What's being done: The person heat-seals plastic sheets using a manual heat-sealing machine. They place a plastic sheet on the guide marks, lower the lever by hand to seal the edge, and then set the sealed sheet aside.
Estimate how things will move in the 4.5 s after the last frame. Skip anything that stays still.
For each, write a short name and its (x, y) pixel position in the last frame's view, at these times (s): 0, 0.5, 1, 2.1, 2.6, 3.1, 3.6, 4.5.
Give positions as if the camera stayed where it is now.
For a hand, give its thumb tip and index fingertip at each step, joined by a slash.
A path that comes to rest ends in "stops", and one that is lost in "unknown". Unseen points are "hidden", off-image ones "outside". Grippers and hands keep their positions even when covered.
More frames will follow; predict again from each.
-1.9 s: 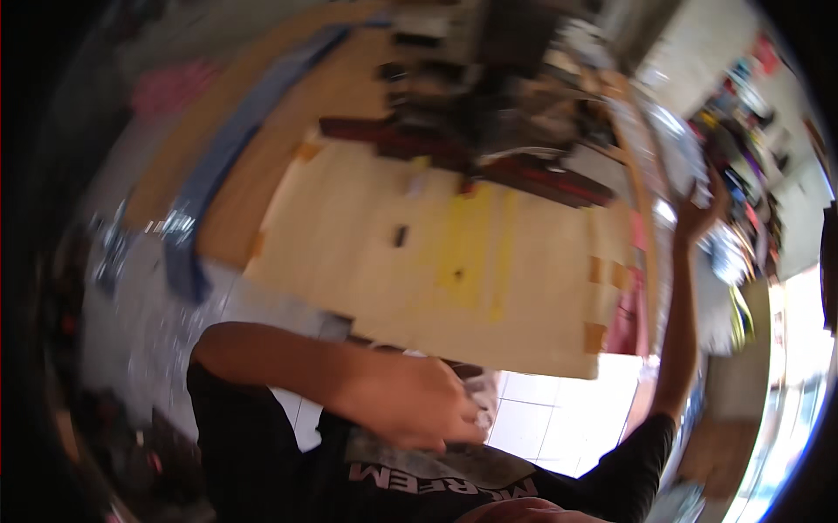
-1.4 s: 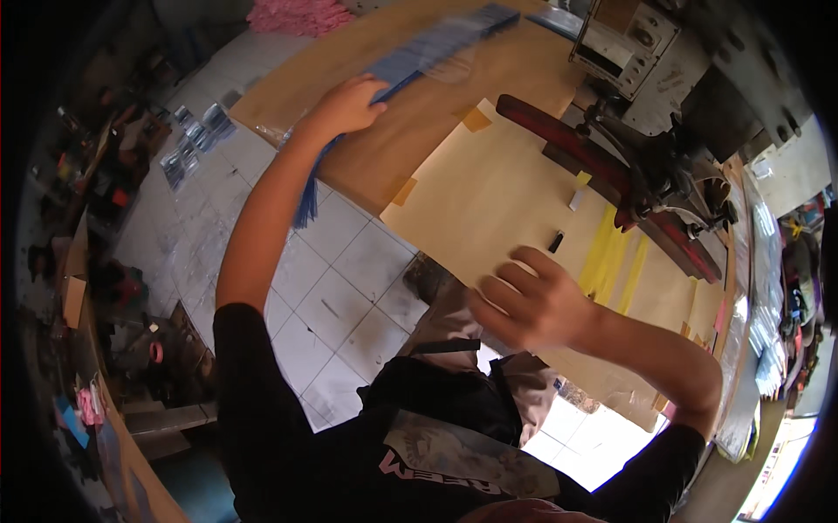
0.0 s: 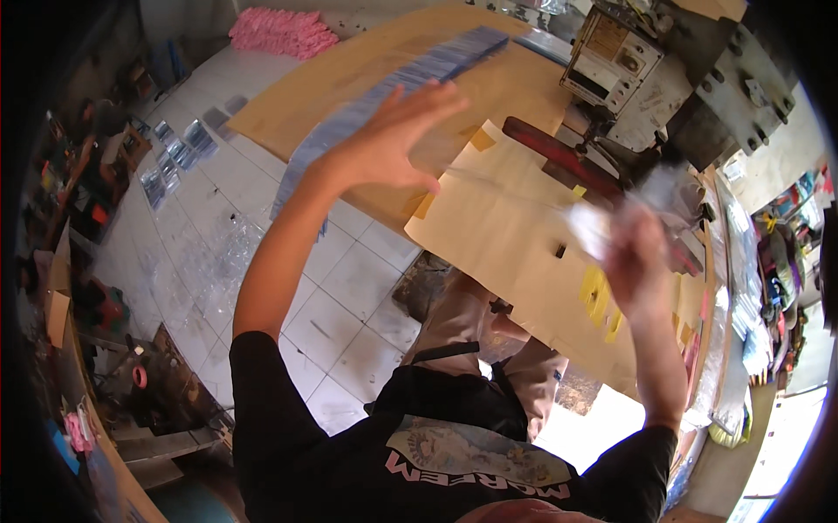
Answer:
long clear plastic sheet: (576, 222) (568, 455) (591, 355) (588, 363) (584, 379) (602, 368) (605, 367) (607, 380)
left hand: (438, 165)/(462, 98) (530, 457)/(560, 452) (593, 394)/(620, 326) (556, 371)/(592, 341) (556, 387)/(594, 354) (593, 356)/(603, 352) (591, 344)/(602, 353) (610, 365)/(613, 366)

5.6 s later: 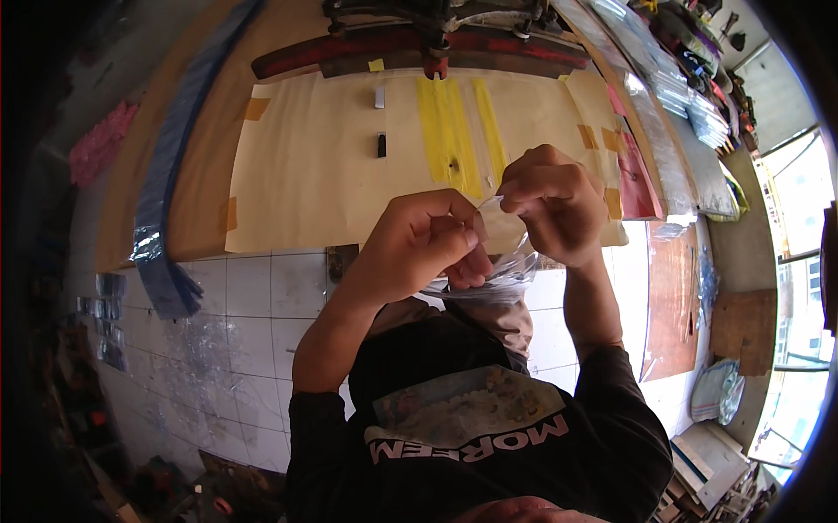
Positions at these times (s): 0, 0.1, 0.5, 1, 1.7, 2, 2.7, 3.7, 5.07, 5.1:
long clear plastic sheet: (503, 268) (496, 273) (490, 272) (511, 286) (468, 252) (465, 265) (473, 285) (512, 283) (446, 236) (445, 235)
left hand: (471, 232)/(480, 236) (478, 229)/(482, 232) (481, 222)/(483, 218) (484, 299)/(489, 263) (429, 245)/(424, 241) (419, 242)/(414, 235) (479, 350)/(472, 311) (474, 343)/(472, 317) (458, 342)/(470, 351) (460, 342)/(471, 352)
right hand: (494, 201)/(507, 187) (494, 215)/(498, 186) (506, 233)/(498, 218) (538, 250)/(532, 232) (502, 254)/(496, 144) (500, 255)/(477, 209) (517, 225)/(522, 220) (698, 201)/(651, 205) (407, 109)/(414, 80) (404, 103)/(413, 76)

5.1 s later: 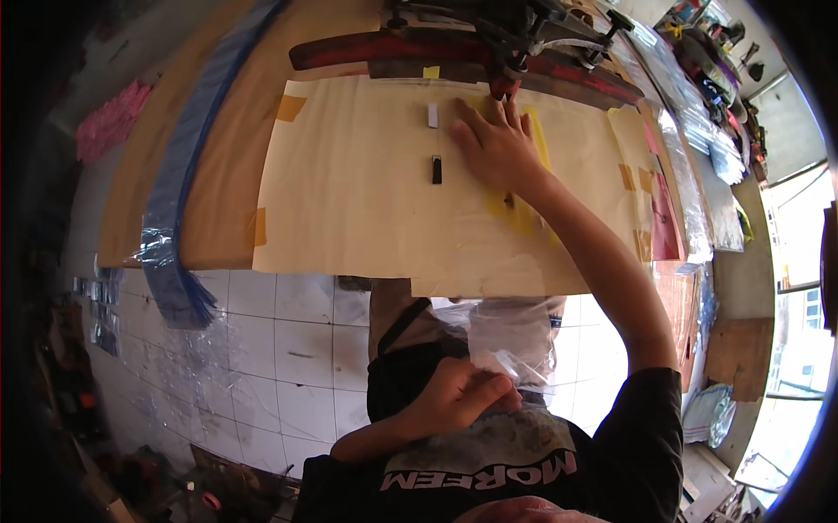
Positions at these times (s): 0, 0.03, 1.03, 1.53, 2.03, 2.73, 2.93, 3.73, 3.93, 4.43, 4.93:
left hand: (502, 379)/(509, 386) (503, 379)/(510, 387) (493, 360)/(501, 364) (490, 354)/(497, 356) (491, 361)/(498, 361) (489, 362)/(498, 362) (488, 363)/(495, 361) (487, 363)/(494, 361) (483, 363)/(491, 362) stops
right hand: (457, 129)/(464, 97) (454, 122)/(462, 92) (458, 167)/(472, 127) unknown

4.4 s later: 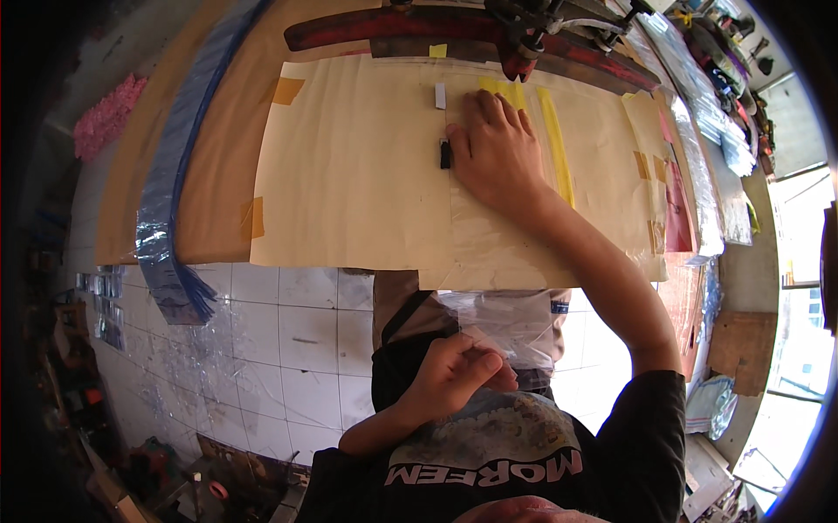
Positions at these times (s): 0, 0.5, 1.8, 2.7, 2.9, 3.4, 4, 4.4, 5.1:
long clear plastic sheet: (500, 268) (500, 270) (503, 283) (513, 263) (520, 271) (522, 259) (505, 261) (505, 259) (500, 254)
left hand: (493, 359)/(500, 356) (490, 357)/(497, 354) (486, 347)/(488, 352) (538, 326)/(541, 324) (549, 360)/(554, 362) (512, 410)/(516, 407) (507, 390)/(513, 389) (507, 374)/(513, 379) (508, 352)/(521, 344)
right hand: (459, 123)/(473, 101) (460, 122)/(472, 98) (545, 300)/(560, 306) (495, 171)/(485, 129) (503, 188)/(491, 151) (519, 130)/(518, 109) (472, 165)/(472, 116) (469, 155)/(471, 107) (462, 150)/(478, 101)

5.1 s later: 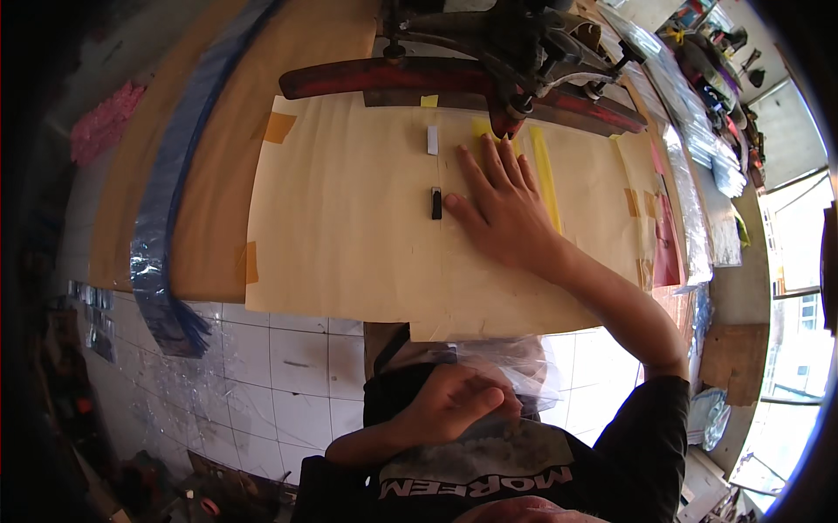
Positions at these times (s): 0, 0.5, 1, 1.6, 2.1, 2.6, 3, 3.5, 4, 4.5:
left hand: (496, 396)/(509, 387) (487, 393)/(498, 385) (486, 389)/(499, 382) (484, 391)/(498, 382) (484, 389)/(499, 379) (483, 386)/(498, 377) (485, 386)/(501, 378) (486, 387)/(501, 377) (486, 383)/(503, 379) (483, 380)/(496, 374)
right hand: (454, 196)/(471, 144) (460, 200)/(472, 151) (460, 196)/(469, 147) (456, 180)/(463, 132) (455, 175)/(462, 130) unknown

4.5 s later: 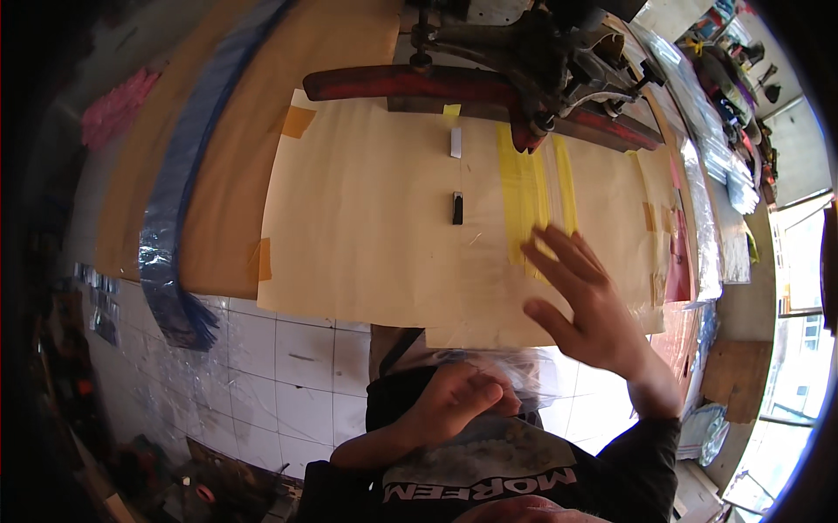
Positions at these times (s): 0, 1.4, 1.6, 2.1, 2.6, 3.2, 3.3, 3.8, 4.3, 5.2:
long clear plastic sheet: (503, 295) (514, 298) (514, 300) (516, 304) (517, 348) (535, 302) (537, 300) (546, 381) (495, 379) (528, 426)
left hand: (495, 388)/(508, 382) (496, 376)/(505, 372) (497, 373)/(504, 368) (524, 392)/(531, 390) (486, 475)/(490, 468) (483, 426)/(488, 421) (485, 424)/(488, 418) (463, 355)/(464, 352) (473, 404)/(492, 392) (483, 434)/(518, 423)
right hand: (536, 299)/(537, 244) (565, 359)/(540, 336) (575, 360)/(551, 334) (593, 335)/(581, 342) (586, 291)/(571, 275) (645, 209)/(620, 207) (651, 207)/(626, 205) (700, 414)/(681, 416) (591, 379)/(545, 363) (558, 419)/(559, 405)

